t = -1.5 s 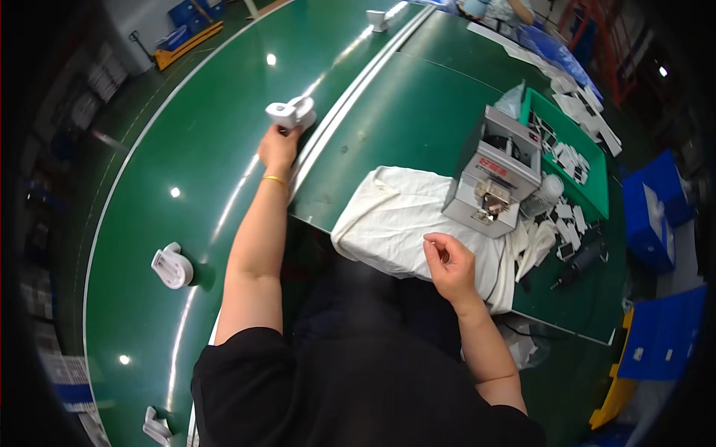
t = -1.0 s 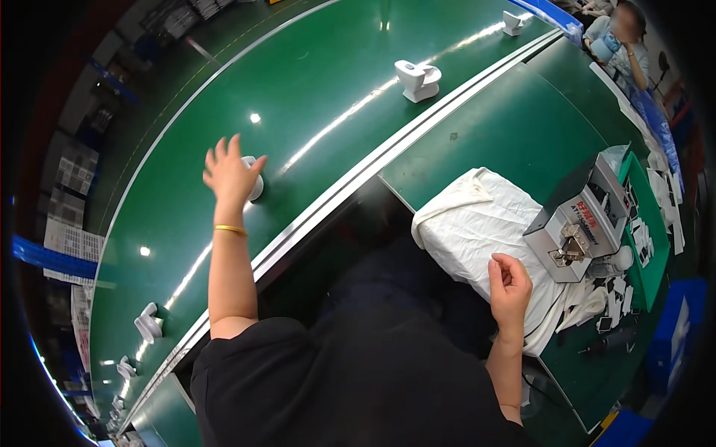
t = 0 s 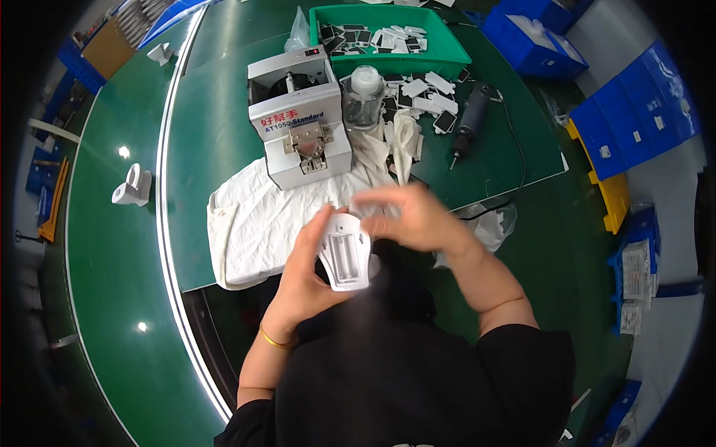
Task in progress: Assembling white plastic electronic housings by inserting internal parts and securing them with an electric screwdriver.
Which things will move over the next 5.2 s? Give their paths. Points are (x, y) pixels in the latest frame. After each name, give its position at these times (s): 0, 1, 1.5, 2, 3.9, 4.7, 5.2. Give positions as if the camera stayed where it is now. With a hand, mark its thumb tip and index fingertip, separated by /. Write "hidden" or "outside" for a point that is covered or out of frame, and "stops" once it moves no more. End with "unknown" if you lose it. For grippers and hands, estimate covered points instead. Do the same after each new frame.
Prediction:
white toilet-shaped plastic housing: (346, 251) (319, 252) (316, 253) (316, 269) hidden hidden (326, 241)
dark electric screwdriver: (470, 121) (470, 121) (470, 121) (470, 121) (275, 66) (298, 150) (290, 156)
white plastic battery cover: (375, 209) (330, 255) (334, 253) (335, 281) hidden hidden (340, 250)
left hand: (363, 287)/(328, 204) (349, 274)/(301, 212) (347, 272)/(304, 214) (327, 277)/(293, 225) unknown
right hand: (365, 227)/(358, 201) (331, 243)/(323, 229) (337, 236)/(323, 214) (335, 273)/(330, 229) (258, 75)/(284, 38) (269, 188)/(278, 154) (268, 190)/(277, 149)

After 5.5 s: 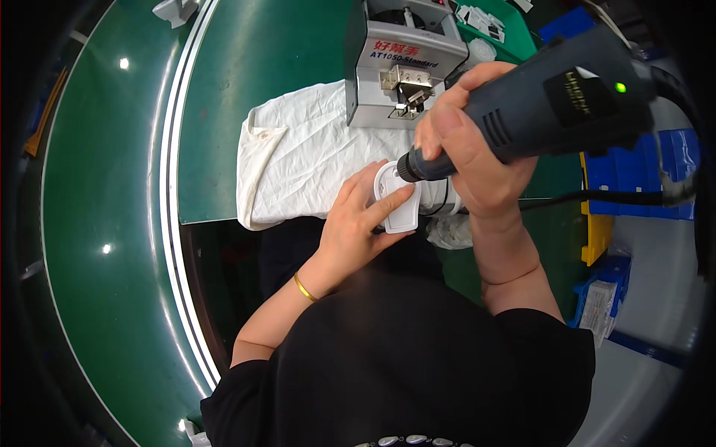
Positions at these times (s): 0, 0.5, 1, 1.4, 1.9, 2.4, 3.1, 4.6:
white toilet-shaped plastic housing: (397, 198) (402, 199) (402, 193) (341, 181) (349, 187) (351, 187) (322, 171) (175, 70)
white toilet-shaped plastic housing: hidden hidden hidden hidden (187, 415) (187, 415) (187, 415) (293, 216)
dark electric screwdriver: (526, 112) (553, 124) (546, 144) (536, 131) stops
left hand: (399, 230)/(414, 189) (391, 224)/(410, 199) (328, 214)/(349, 187) (294, 198)/(302, 171) (303, 201)/(314, 175) (303, 203)/(315, 176) (298, 191)/(282, 165) (242, 212)/(238, 170)
right hand: (434, 120)/(460, 73) (532, 97)/(538, 99) (550, 108)/(551, 113) (594, 113)/(595, 108) (597, 104)/(598, 100) (593, 100)/(593, 97) (445, 126)/(444, 129) (349, 253)/(371, 192)

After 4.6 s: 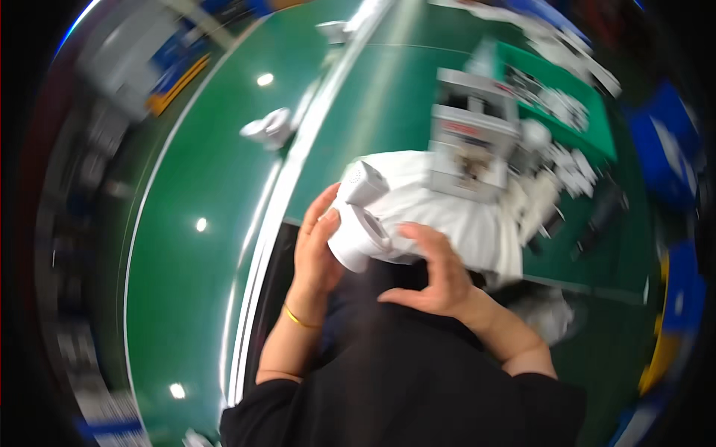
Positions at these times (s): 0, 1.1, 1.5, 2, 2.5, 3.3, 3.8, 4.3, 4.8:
white toilet-shaped plastic housing: (358, 218) (449, 249) (447, 247) (446, 251) (439, 263) (448, 248) stops
dark electric screwdriver: (601, 218) (601, 218) (601, 218) (601, 218) (601, 218) (604, 223) (550, 120) (504, 111) (533, 161)
white plastic battery cover: hidden (570, 218) (449, 252) (448, 258) (437, 282) (447, 259) stops
left hand: (333, 214)/(341, 190) (443, 281)/(445, 214) (446, 284)/(442, 209) (444, 287)/(444, 216) (438, 276)/(435, 222) (449, 291)/(463, 241) (449, 286)/(465, 240) (450, 287)/(468, 250) (450, 288)/(468, 248)
right hand: (397, 278)/(421, 229) (580, 219)/(581, 213) (462, 235)/(459, 224) (456, 247)/(468, 212) (445, 273)/(457, 236) (600, 218)/(601, 218) (540, 124)/(554, 90) (486, 83)/(510, 62) (489, 156)/(507, 116)

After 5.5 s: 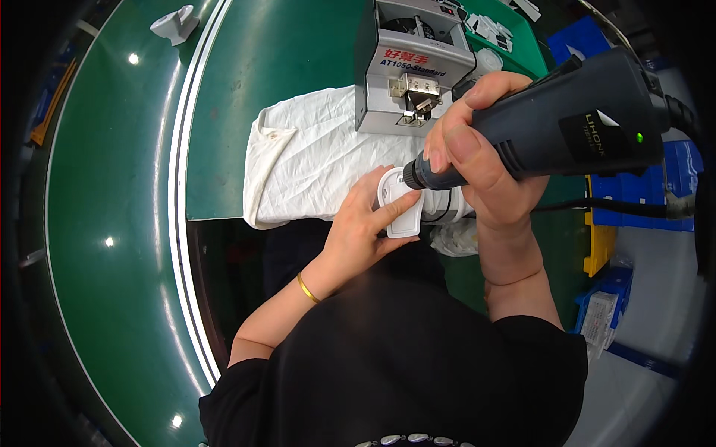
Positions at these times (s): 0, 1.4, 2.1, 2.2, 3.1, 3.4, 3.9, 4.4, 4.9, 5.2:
white toilet-shaped plastic housing: (399, 202) (373, 197) (149, 122) (147, 122) (149, 81) stops
white toilet-shaped plastic housing: hidden hidden outside outside outside (174, 410) (442, 196) (432, 210) (415, 203) (418, 203)
dark electric screwdriver: (537, 125) (526, 144) (537, 142) stops
small cream rag: (488, 132) (488, 132) (488, 132) (488, 132) (488, 132) (488, 132) (488, 132) (488, 132) (509, 140) (458, 124)
left hand: (407, 239)/(420, 196) (343, 219)/(366, 199) (158, 134)/(133, 144) (157, 134)/(122, 144) (163, 386)/(147, 397) (166, 376)/(152, 380) (422, 252)/(397, 173) (408, 239)/(391, 153) (399, 237)/(378, 154) (399, 236)/(381, 157)
right hand: (446, 136)/(467, 90) (526, 128)/(526, 130) (486, 121)/(499, 106) (432, 134)/(440, 113) (306, 191)/(303, 168) (310, 198)/(305, 178) (433, 187)/(445, 140) (483, 131)/(487, 111) (507, 139)/(506, 128) (441, 134)/(439, 125)

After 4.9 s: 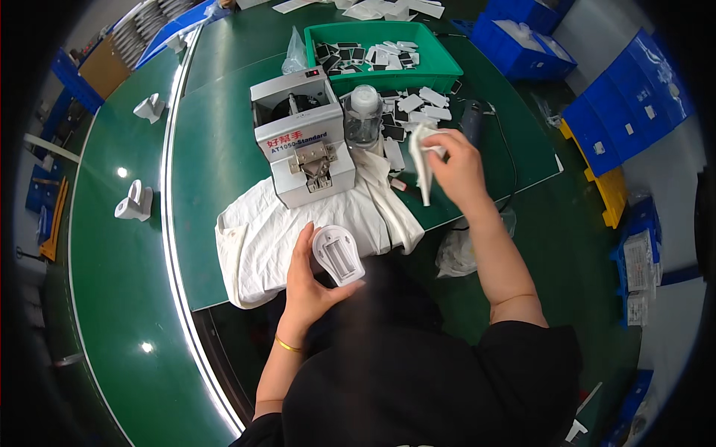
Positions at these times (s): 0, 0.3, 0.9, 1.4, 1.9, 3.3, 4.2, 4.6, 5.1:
white toilet-shaped plastic housing: (337, 255) (340, 254) (335, 254) (332, 259) (336, 270) (324, 260) stops
dark electric screwdriver: (470, 125) (470, 125) (470, 125) (470, 125) (470, 125) (470, 125) (392, 110) (239, 141) (184, 213)
white plastic battery cover: hidden hidden (407, 134) (343, 261) (349, 273) (337, 262) (343, 262) stops
small cream rag: (423, 156) (370, 166) (359, 172) stops
left hand: (357, 284)/(307, 222) (357, 283)/(312, 224) (360, 286)/(312, 223) (356, 285)/(317, 225) (357, 298)/(327, 239) (359, 288)/(307, 226) (354, 282)/(347, 242) stops
right hand: (431, 154)/(425, 144) (371, 178)/(367, 170) (400, 146)/(404, 122) (346, 255)/(331, 234) (348, 268)/(343, 230) (392, 188)/(399, 160) (427, 95)/(418, 61) (267, 111)/(291, 42) (320, 113)/(321, 77)

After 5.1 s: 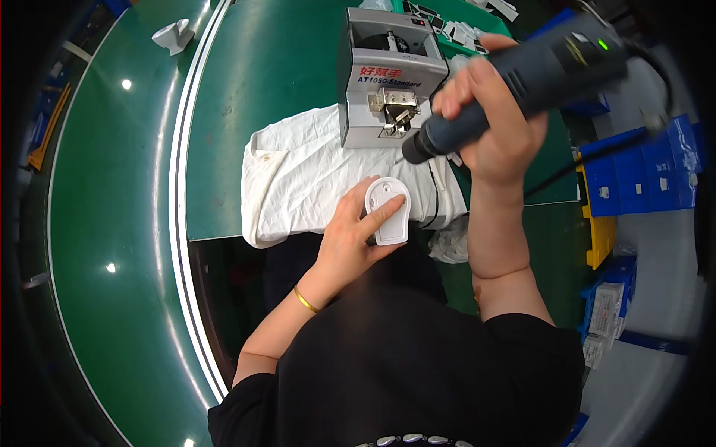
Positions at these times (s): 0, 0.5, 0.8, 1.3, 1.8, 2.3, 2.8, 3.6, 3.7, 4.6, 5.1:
white toilet-shaped plastic housing: (388, 210) (387, 211) (387, 211) (388, 211) (388, 209) (374, 213) (142, 170) (137, 147) stops
dark electric screwdriver: (515, 89) (497, 129) (486, 124) (465, 118) (553, 141) (521, 145) (528, 146) stops
left hand: (391, 243)/(403, 198) (392, 243)/(403, 200) (392, 242)/(402, 200) (394, 243)/(403, 199) (395, 241)/(403, 197) (352, 237)/(381, 224) (156, 178)/(141, 182) (309, 80)/(279, 53) (293, 90)/(273, 71) (301, 93)/(295, 85) (303, 95)/(297, 88)
right hand: (477, 65)/(479, 34) (426, 135)/(447, 85) (402, 144)/(422, 101) (410, 136)/(429, 91) (513, 92)/(513, 71) (510, 127)/(513, 130) (518, 116)/(535, 110) (320, 220)/(316, 206) (314, 226)/(313, 212) (310, 225)/(308, 211) (309, 225)/(306, 212)

